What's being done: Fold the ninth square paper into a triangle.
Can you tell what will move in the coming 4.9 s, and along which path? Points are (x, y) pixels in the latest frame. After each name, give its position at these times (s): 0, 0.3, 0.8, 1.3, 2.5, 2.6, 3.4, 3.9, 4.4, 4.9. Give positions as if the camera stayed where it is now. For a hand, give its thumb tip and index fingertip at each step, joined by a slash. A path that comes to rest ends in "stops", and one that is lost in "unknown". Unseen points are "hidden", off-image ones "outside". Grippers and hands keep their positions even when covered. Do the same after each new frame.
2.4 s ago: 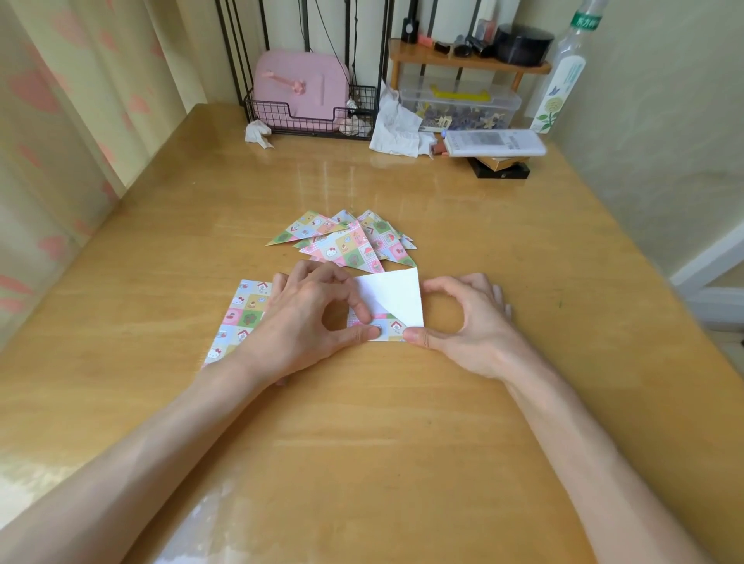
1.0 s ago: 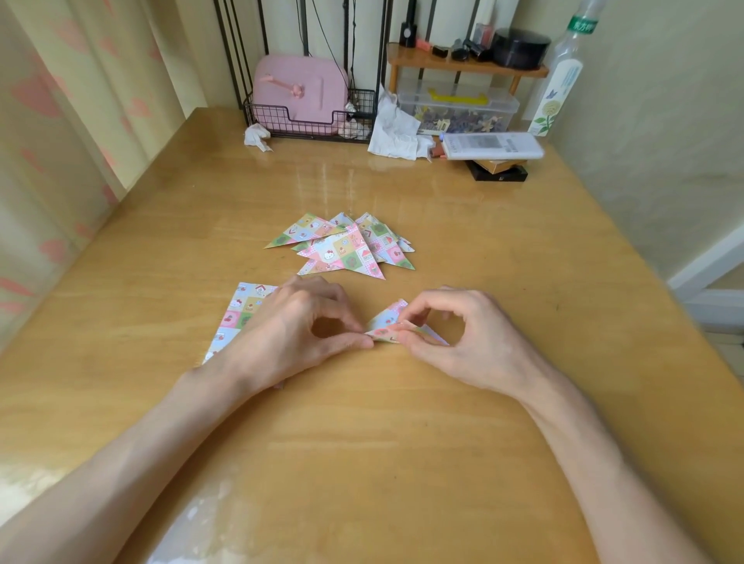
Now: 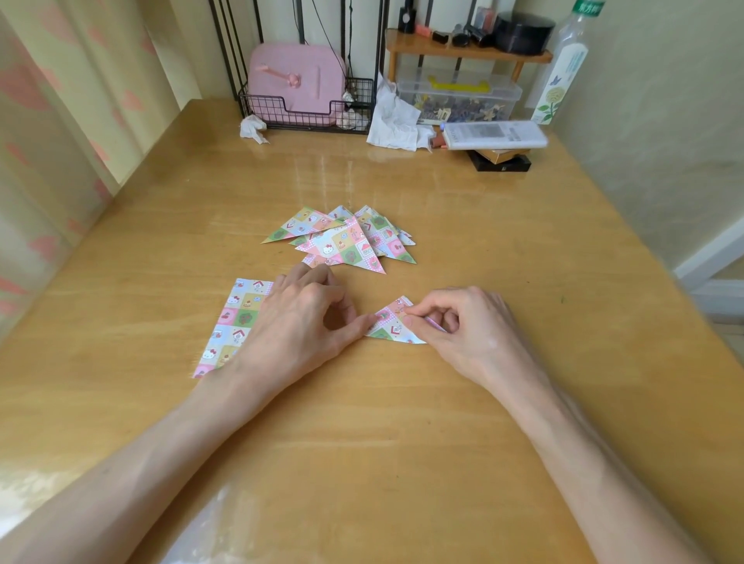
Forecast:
left hand: (376, 316)/(349, 327) (376, 317)/(349, 326) (382, 318)/(367, 313) (382, 323)/(381, 317) (354, 315)/(381, 315) (356, 317)/(380, 315) (337, 313)/(381, 312) (372, 319)/(381, 316) stops
right hand: (405, 316)/(410, 323) (406, 319)/(412, 326) (381, 319)/(409, 310) (372, 330)/(396, 314) (349, 331)/(390, 311) (350, 329)/(389, 311) (347, 329)/(392, 319) (365, 328)/(399, 301) (384, 331)/(414, 278) (405, 337)/(431, 277)

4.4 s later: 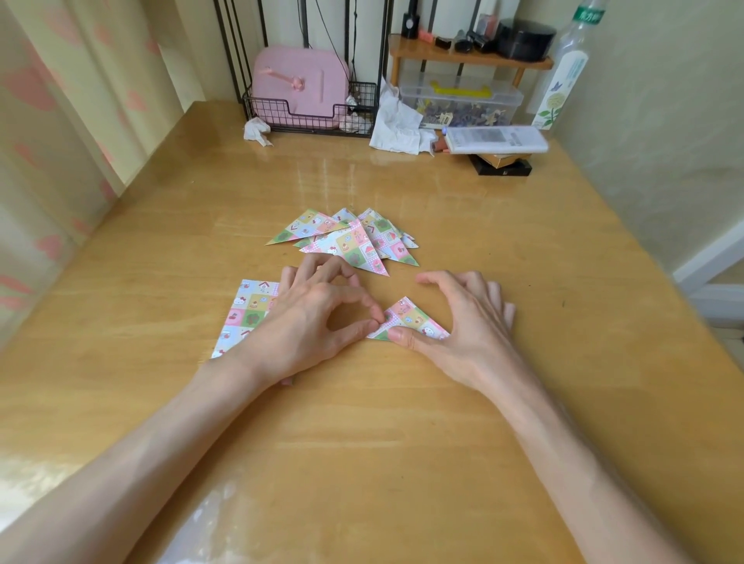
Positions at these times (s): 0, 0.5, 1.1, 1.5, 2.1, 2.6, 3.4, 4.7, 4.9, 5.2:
patterned origami paper: (406, 321) (404, 323) (407, 325) (407, 323) (399, 297) (403, 291) (400, 291) (361, 296) (373, 276) (393, 254)
left hand: (381, 324)/(384, 317) (380, 324)/(385, 317) (379, 323)/(383, 317) (379, 324)/(381, 317) (380, 302)/(371, 278) (377, 296)/(367, 320) (370, 300)/(359, 321) (349, 269)/(349, 275) (351, 273)/(349, 266) (345, 281)/(341, 261)
right hand: (387, 332)/(417, 280) (409, 339)/(434, 280) (431, 345)/(438, 279) (413, 343)/(409, 303) (414, 304)/(413, 283) (390, 308)/(399, 318) (405, 305)/(403, 319) (402, 301)/(403, 309) (406, 290)/(407, 296) (434, 265)/(434, 259)

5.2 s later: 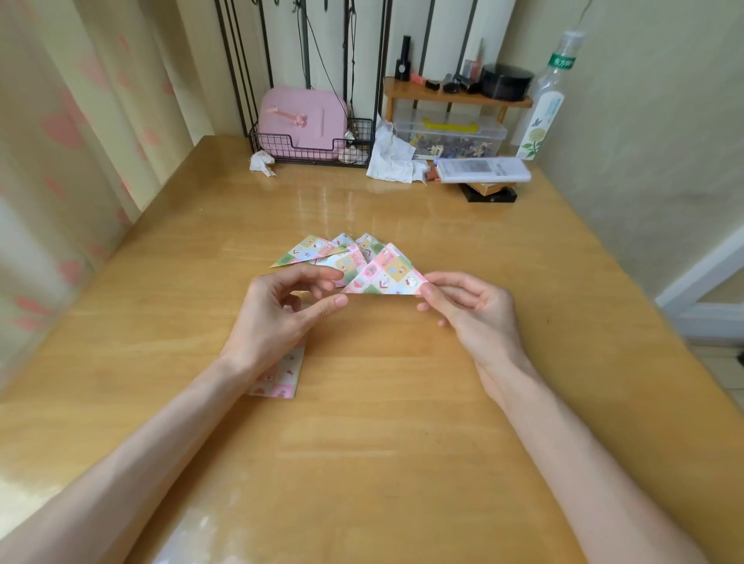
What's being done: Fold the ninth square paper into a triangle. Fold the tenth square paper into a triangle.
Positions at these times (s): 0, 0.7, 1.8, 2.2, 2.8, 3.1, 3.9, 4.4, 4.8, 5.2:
patterned origami paper: (387, 274) (397, 265) (405, 264) stops
patterned origami paper: (281, 371) (281, 371) (315, 303) (358, 309) (389, 328) (375, 331) stops
left hand: (344, 299)/(340, 281) (312, 270)/(314, 263) (284, 278)/(317, 255) (334, 299)/(342, 289) (361, 337)/(371, 334) (356, 344)/(363, 344) (365, 331)/(341, 349) (362, 329)/(329, 349) stops
right hand: (426, 284)/(426, 279) (397, 284)/(404, 269) (348, 299)/(343, 294) (402, 287)/(392, 273) (402, 309)/(394, 274) (389, 368)/(385, 342) (398, 324)/(401, 331) (395, 327)/(403, 331) stops

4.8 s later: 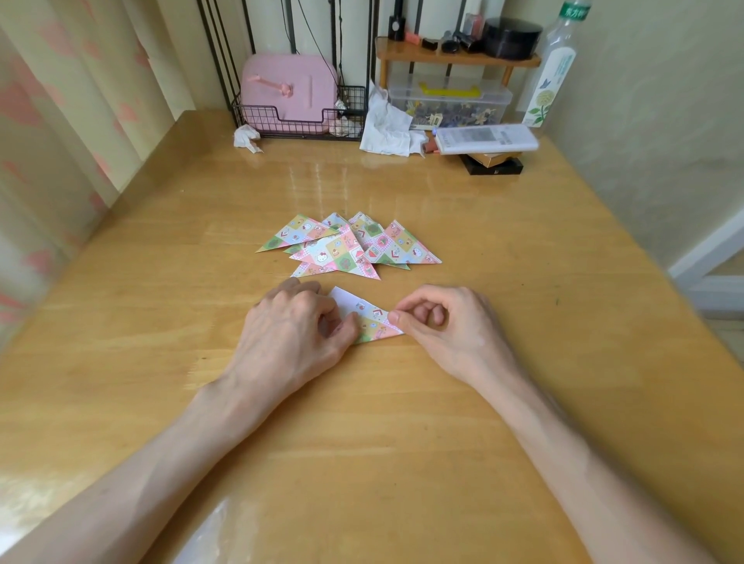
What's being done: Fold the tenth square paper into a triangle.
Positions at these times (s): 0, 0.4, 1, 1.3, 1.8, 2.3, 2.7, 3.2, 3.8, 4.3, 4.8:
left hand: (353, 316)/(317, 339) (354, 315)/(318, 336) (356, 320)/(367, 303) stops
right hand: (391, 316)/(398, 318) (392, 317)/(397, 318) (391, 318)/(395, 318) (399, 311)/(400, 310) (396, 315)/(402, 296) (401, 316)/(404, 295) (409, 315)/(405, 294) (402, 314)/(405, 296) (386, 319)/(398, 292) (373, 324)/(383, 294) (363, 331)/(372, 331)

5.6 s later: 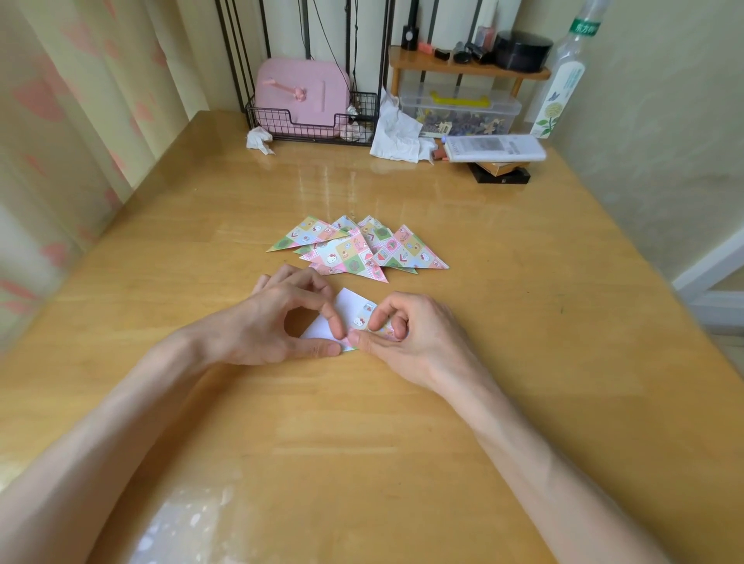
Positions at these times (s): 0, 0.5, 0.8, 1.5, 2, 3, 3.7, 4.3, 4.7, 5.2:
patterned origami paper: (356, 320) (352, 320) (352, 320) (358, 322) (362, 320) (361, 321) (383, 305) (375, 326) stops
left hand: (343, 352)/(342, 334) (326, 340)/(343, 334) (324, 341)/(342, 335) (351, 349)/(343, 333) (358, 345)/(342, 335) (358, 345)/(340, 337) (326, 308)/(351, 290) (354, 351)/(371, 344) (372, 366)/(374, 362) (385, 347)/(364, 346)
right hand: (348, 334)/(378, 330) (330, 342)/(374, 331) (321, 348)/(364, 334) (346, 334)/(370, 312) (372, 331)/(392, 294) (415, 329)/(412, 294) (423, 295)/(414, 286) (390, 325)/(395, 314) (379, 338)/(382, 330) (384, 341)/(380, 328)

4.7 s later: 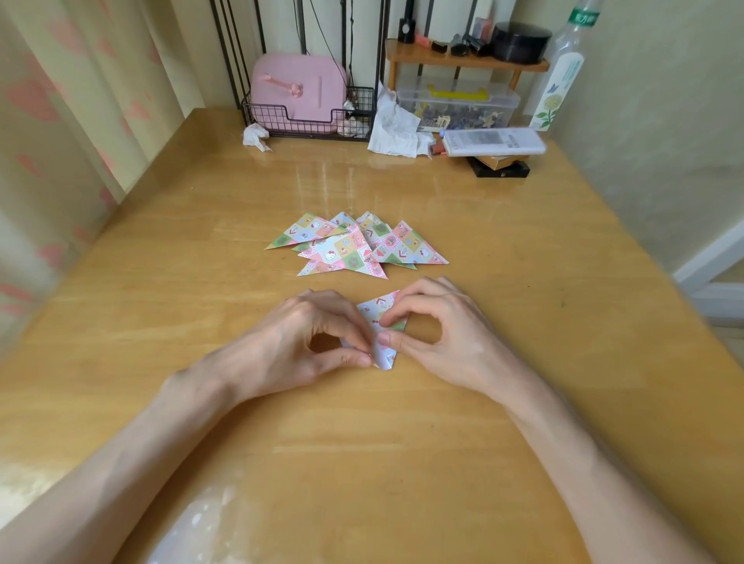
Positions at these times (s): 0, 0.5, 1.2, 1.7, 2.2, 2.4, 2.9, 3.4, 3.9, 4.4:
left hand: (372, 363)/(375, 358) (385, 343)/(364, 343) (384, 345)/(363, 342) (374, 352)/(363, 344) (377, 352)/(364, 343) (377, 350)/(365, 342) (376, 353)/(366, 342) (364, 354)/(365, 334) (356, 351)/(356, 334) (346, 342)/(353, 332)
right hand: (379, 335)/(382, 326) (384, 337)/(380, 325) (381, 358)/(379, 330) (381, 358)/(379, 329) (376, 353)/(379, 330) (374, 355)/(380, 330) (369, 354)/(376, 329) (366, 352)/(375, 330) (356, 351)/(374, 330) (345, 350)/(368, 332)

